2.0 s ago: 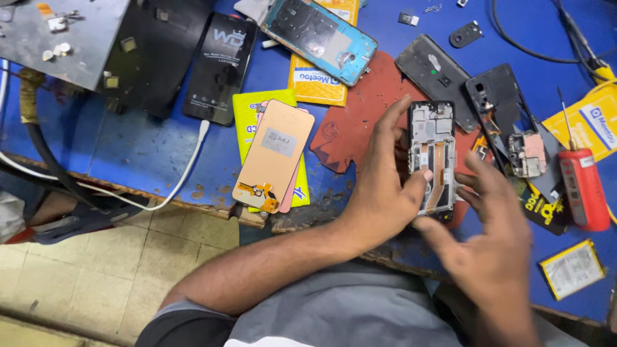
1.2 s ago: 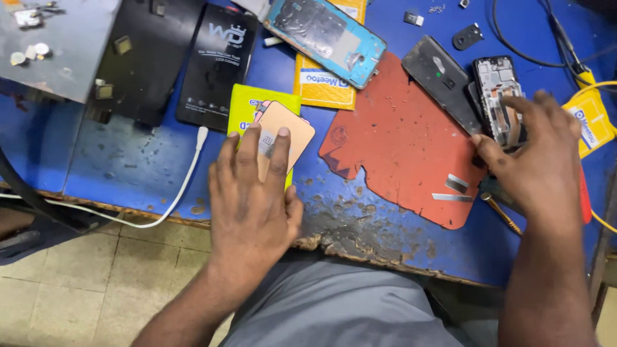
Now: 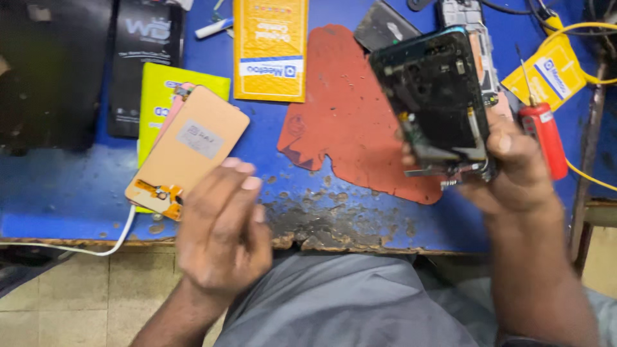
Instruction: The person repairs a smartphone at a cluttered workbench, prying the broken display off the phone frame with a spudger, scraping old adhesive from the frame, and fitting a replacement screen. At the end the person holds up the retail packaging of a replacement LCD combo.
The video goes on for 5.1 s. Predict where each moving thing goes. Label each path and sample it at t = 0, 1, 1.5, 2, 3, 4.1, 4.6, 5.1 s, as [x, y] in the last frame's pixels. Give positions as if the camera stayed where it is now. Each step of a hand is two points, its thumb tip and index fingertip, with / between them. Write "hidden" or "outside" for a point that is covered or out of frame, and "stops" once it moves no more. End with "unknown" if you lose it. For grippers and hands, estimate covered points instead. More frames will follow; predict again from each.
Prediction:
teal phone frame: [431, 101] [299, 185] [329, 182] [351, 180] [399, 171] [357, 157] [357, 155] [386, 156]
thin metal scraper blade: hidden [450, 178] [451, 164] [467, 154] [510, 171] [347, 134] [342, 129] [339, 162]
left hand: [253, 197]/[251, 175] [380, 230]/[294, 122] [413, 231]/[346, 128] [424, 232]/[373, 129] [402, 211]/[421, 137] [337, 181]/[335, 99] [335, 176]/[328, 94] [335, 181]/[332, 102]
right hand: [499, 140]/[432, 108] [454, 185]/[460, 176] [455, 173]/[462, 167] [468, 162]/[482, 158] [509, 178]/[524, 175] [360, 145]/[355, 132] [355, 138]/[350, 126] [348, 165]/[347, 156]

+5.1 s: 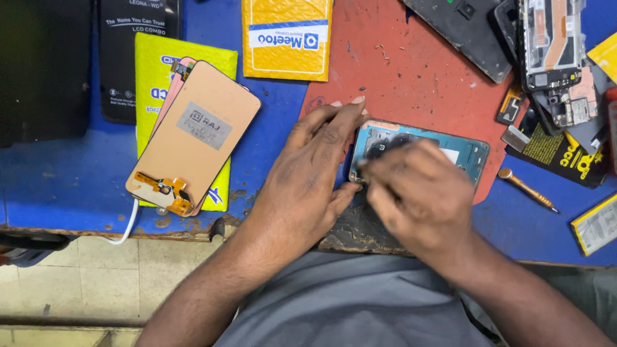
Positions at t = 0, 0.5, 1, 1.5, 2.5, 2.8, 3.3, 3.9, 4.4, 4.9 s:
teal phone frame: [419, 154] [425, 152] [423, 150] [424, 152] [401, 142] [400, 136] [397, 139] [393, 141] [405, 147] [413, 139]
thin metal scraper blade: [361, 173] [366, 173] [363, 169] [362, 176] [369, 120] [368, 116] [366, 117] [364, 126] [363, 145] [358, 161]
left hand: [356, 192]/[356, 101] [359, 193]/[365, 106] [356, 192]/[361, 107] [353, 189]/[363, 110] [359, 186]/[348, 88] [358, 182]/[351, 86] [359, 182]/[348, 83] [358, 183]/[345, 87] [356, 184]/[349, 87] [353, 180]/[352, 88]
right hand: [373, 175]/[371, 165] [377, 177]/[376, 165] [376, 172]/[375, 158] [372, 181]/[373, 170] [385, 128]/[382, 113] [383, 125]/[380, 112] [380, 125]/[380, 118] [377, 133]/[375, 120] [376, 148]/[375, 138] [369, 166]/[371, 153]

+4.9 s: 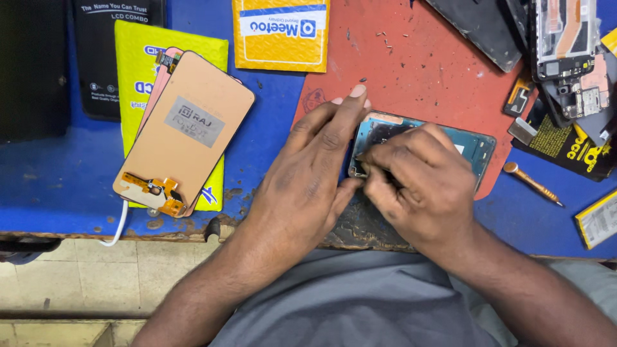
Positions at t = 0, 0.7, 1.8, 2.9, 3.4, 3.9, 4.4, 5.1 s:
teal phone frame: [420, 143] [426, 151] [437, 176] [439, 181] [432, 170] [430, 171] [431, 172] [437, 172]
thin metal scraper blade: [361, 164] [362, 172] [514, 148] [439, 107] [429, 95] [428, 104] [420, 126] [419, 141]
left hand: [356, 184]/[355, 89] [357, 186]/[362, 98] [398, 233]/[393, 163] [406, 253]/[428, 189] [398, 240]/[412, 177] [399, 241]/[411, 178] [401, 241]/[415, 177] [398, 244]/[410, 173]
right hand: [372, 168]/[374, 156] [370, 176]/[374, 165] [524, 164]/[528, 155] [450, 115]/[452, 100] [439, 103]/[443, 95] [440, 108]/[441, 96] [432, 132]/[435, 120] [427, 145]/[434, 134]

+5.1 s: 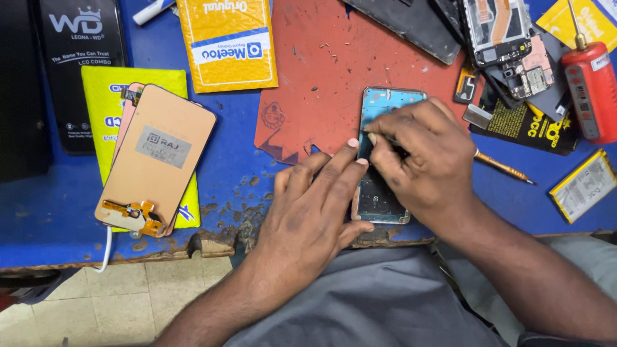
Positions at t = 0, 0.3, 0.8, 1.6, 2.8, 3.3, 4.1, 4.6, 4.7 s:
teal phone frame: [388, 159] [391, 156] [396, 159] [397, 157] [395, 166] stops
thin metal scraper blade: [367, 133] [366, 155] [365, 178] [365, 199] [365, 197] [366, 196] [359, 217] [356, 224] [356, 224]
left hand: [366, 231]/[361, 162] [372, 234]/[352, 152] [372, 237]/[353, 152] [358, 232]/[358, 145] [357, 235]/[362, 159] [344, 233]/[362, 157] stops
right hand: [376, 135]/[378, 125] [378, 158]/[376, 146] [379, 183]/[377, 170] [375, 202]/[375, 191] [378, 203]/[378, 196] [377, 200]/[379, 193] [370, 220]/[370, 211] [366, 228]/[365, 219] [367, 227]/[366, 217]

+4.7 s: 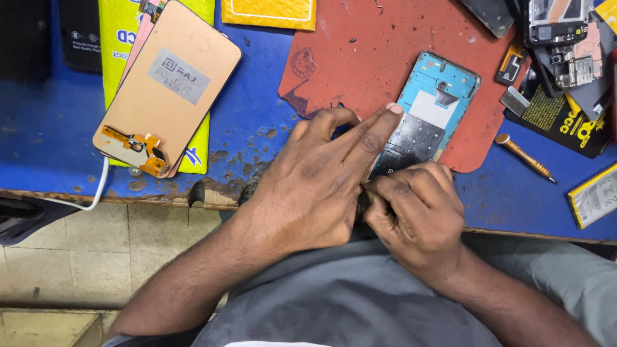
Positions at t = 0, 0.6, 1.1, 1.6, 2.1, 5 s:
teal phone frame: [424, 121] [424, 125] [424, 126] [423, 135] [400, 125] [400, 125]
thin metal scraper blade: [365, 187] [367, 182] [364, 186] [395, 184] [469, 142] hidden
left hand: [352, 190]/[390, 107] [351, 190]/[390, 109] [349, 191]/[390, 112] [351, 200]/[391, 125] [340, 186]/[369, 161] unknown
right hand: [376, 192]/[378, 179] [375, 191]/[377, 178] [374, 191]/[376, 179] [409, 191]/[408, 179] [491, 148]/[498, 150] [139, 290]/[104, 285]

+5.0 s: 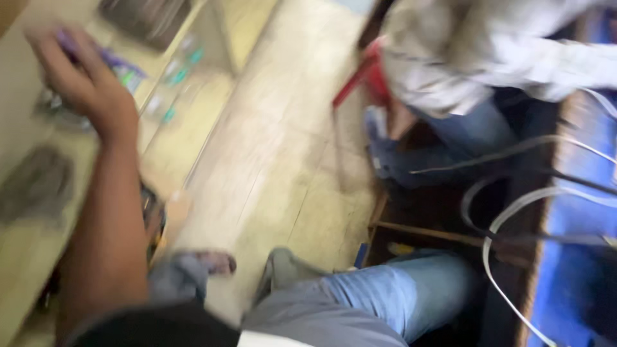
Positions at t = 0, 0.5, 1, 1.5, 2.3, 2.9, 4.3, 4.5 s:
right hand: [434, 336]/[448, 316] outside outside outside outside outside outside outside

